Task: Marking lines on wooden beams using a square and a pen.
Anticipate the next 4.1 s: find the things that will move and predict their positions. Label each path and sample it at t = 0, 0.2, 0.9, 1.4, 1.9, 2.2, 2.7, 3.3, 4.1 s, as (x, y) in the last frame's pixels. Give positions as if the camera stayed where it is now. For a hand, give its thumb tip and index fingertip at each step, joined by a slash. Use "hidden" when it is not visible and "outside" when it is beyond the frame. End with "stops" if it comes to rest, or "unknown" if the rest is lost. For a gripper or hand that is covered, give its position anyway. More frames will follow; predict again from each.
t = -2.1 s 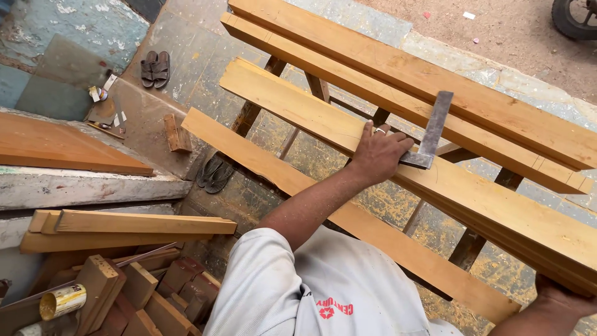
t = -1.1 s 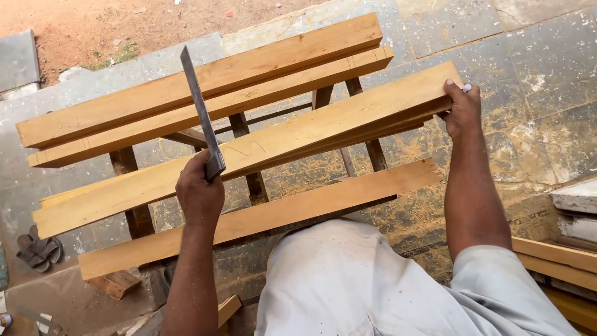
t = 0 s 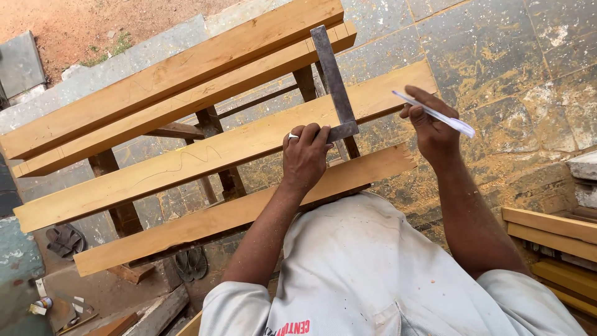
metal try square: (337, 89) (337, 89) (335, 88) (337, 90) (341, 89) (342, 91) (343, 92) (351, 90) (391, 73)
white ballpoint pen: (434, 113) (410, 112) (386, 114) (406, 105) (402, 95) (385, 91) (381, 87) (442, 72) (436, 66)
pale wooden beam with pen squiggle: (233, 149) (233, 149) (233, 149) (233, 149) (233, 149) (233, 149) (233, 149) (243, 149) (261, 144)
left hand: (330, 147)/(326, 127) (330, 148)/(326, 128) (329, 149)/(323, 130) (330, 148)/(324, 130) (335, 149)/(330, 131) (335, 148)/(330, 132) (336, 150)/(332, 133) (345, 147)/(341, 129) (382, 131)/(378, 114)
right hand: (413, 104)/(410, 90) (381, 113)/(379, 108) (365, 113)/(362, 105) (377, 108)/(374, 103) (377, 99)/(374, 94) (365, 94)/(363, 87) (363, 94)/(359, 89) (420, 70)/(414, 66) (415, 65)/(408, 61)

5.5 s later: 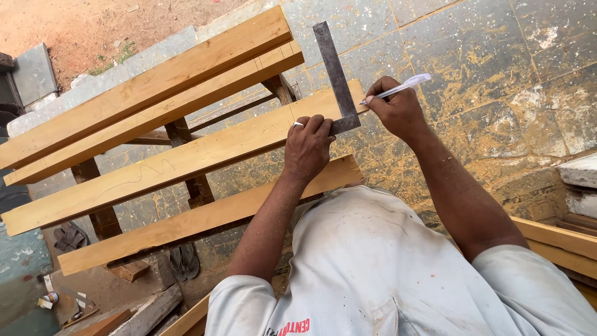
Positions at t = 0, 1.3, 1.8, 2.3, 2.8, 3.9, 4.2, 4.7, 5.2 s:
metal try square: (338, 82) (239, 126) (169, 193) (137, 185) (124, 189) (133, 169) (134, 172) (126, 178) (124, 194)
white ballpoint pen: (396, 90) (295, 126) (292, 134) (184, 207) (183, 205) (110, 198) (107, 203) (104, 194) (95, 182)
pale wooden beam with pen squiggle: (196, 157) (178, 171) (209, 170) stops
left hand: (333, 141)/(329, 122) (256, 169)/(254, 152) (204, 212)/(205, 206) (188, 206)/(195, 202) (164, 213)/(162, 208) (180, 202)/(180, 198) (179, 203)/(180, 199) (170, 206)/(171, 203) (159, 215)/(160, 210)
right hand: (369, 100)/(371, 99) (291, 150)/(282, 112) (286, 163)/(269, 127) (189, 213)/(171, 204) (184, 208)/(168, 198) (120, 214)/(123, 208) (115, 219)/(116, 213) (113, 211)/(115, 205) (111, 202)/(116, 196)

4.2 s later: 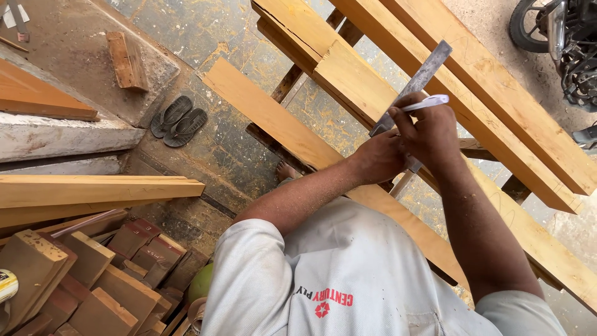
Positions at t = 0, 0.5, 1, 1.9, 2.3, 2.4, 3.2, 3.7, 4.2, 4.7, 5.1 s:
metal try square: (410, 90) (410, 87) (399, 99) (393, 80) (401, 71) (403, 70) (395, 75) (400, 64) (402, 66) (420, 105) (430, 91)
white ballpoint pen: (419, 105) (428, 96) (427, 71) (422, 86) (410, 79) (406, 80) (421, 71) (410, 71) (410, 90) (512, 199) (507, 192)
pale wooden beam with pen squiggle: (471, 182) (471, 182) (471, 182) (471, 182) (471, 182) (471, 182) (471, 182) (471, 182) (471, 182) (472, 169) (472, 165)
left hand: (404, 160)/(406, 157) (406, 157)/(407, 155) (409, 160)/(409, 156) (394, 157)/(400, 143) (399, 149)/(396, 146) (399, 149)/(396, 145) (395, 150)/(395, 140) (393, 144)/(396, 139) (393, 146)/(394, 139) (436, 177)/(445, 162) (437, 161)/(442, 155)
right hand: (388, 115)/(395, 113) (396, 107)/(402, 105) (394, 93)/(399, 93) (388, 95)/(396, 93) (379, 94)/(384, 92) (376, 95)/(381, 94) (388, 82)/(395, 82) (379, 86)/(384, 84) (383, 98)/(385, 93) (488, 219)/(514, 190) (484, 201)/(501, 180)

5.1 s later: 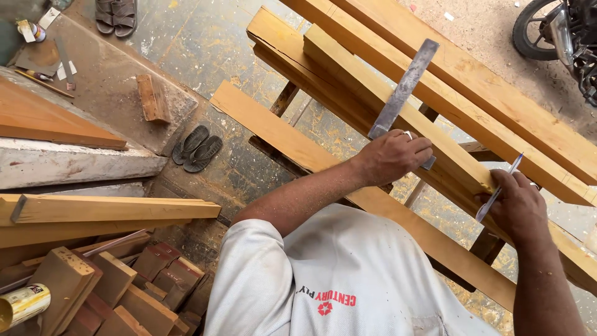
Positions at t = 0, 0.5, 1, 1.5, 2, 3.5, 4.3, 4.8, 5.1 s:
metal try square: (401, 95) (391, 72) (390, 71) (381, 86) (379, 67) (451, 95) (578, 212) (577, 226) (587, 233)
white ballpoint pen: (499, 189) (500, 193) (478, 114) (401, 52) (411, 72) (468, 130) outside outside outside
pale wooden beam with pen squiggle: (457, 163) (444, 161) (415, 144) (415, 144) (415, 144) (415, 144) (483, 183) (493, 190) (482, 184)
left hand: (417, 159)/(420, 153) (399, 136)/(401, 129) (399, 135)/(403, 125) (402, 134)/(405, 126) (388, 129)/(389, 123) (432, 139)/(437, 111) (523, 237)/(537, 222) (527, 248)/(542, 235) (533, 254)/(551, 243)
right hand: (477, 200)/(492, 177) (480, 202)/(494, 181) (445, 108)/(441, 110) (372, 75)/(379, 74) (379, 81)/(391, 78) (459, 109)/(471, 108) outside outside outside

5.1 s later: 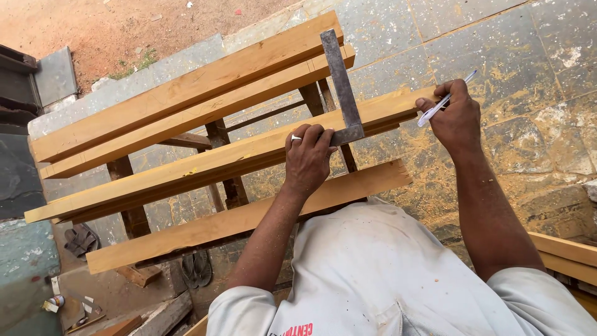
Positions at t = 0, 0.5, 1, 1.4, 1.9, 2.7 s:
metal try square: (343, 91) (343, 89) (342, 91) (343, 90) (355, 87) (390, 75)
white ballpoint pen: (446, 99) (433, 108) (389, 108) (390, 114) (446, 81) (445, 85)
pale wooden beam with pen squiggle: (243, 154) (248, 151) (248, 151) (248, 151) (251, 148) (260, 149)
left hand: (334, 150)/(329, 131) (334, 149)/(329, 129) (333, 149)/(329, 129) (334, 149)/(330, 129) (344, 145)/(341, 125) (380, 133)/(380, 111)
right hand: (418, 100)/(441, 94) (415, 97)/(414, 78) (372, 110)/(370, 103) (374, 113)/(372, 107) (423, 83)/(417, 78) (424, 85)/(421, 80)

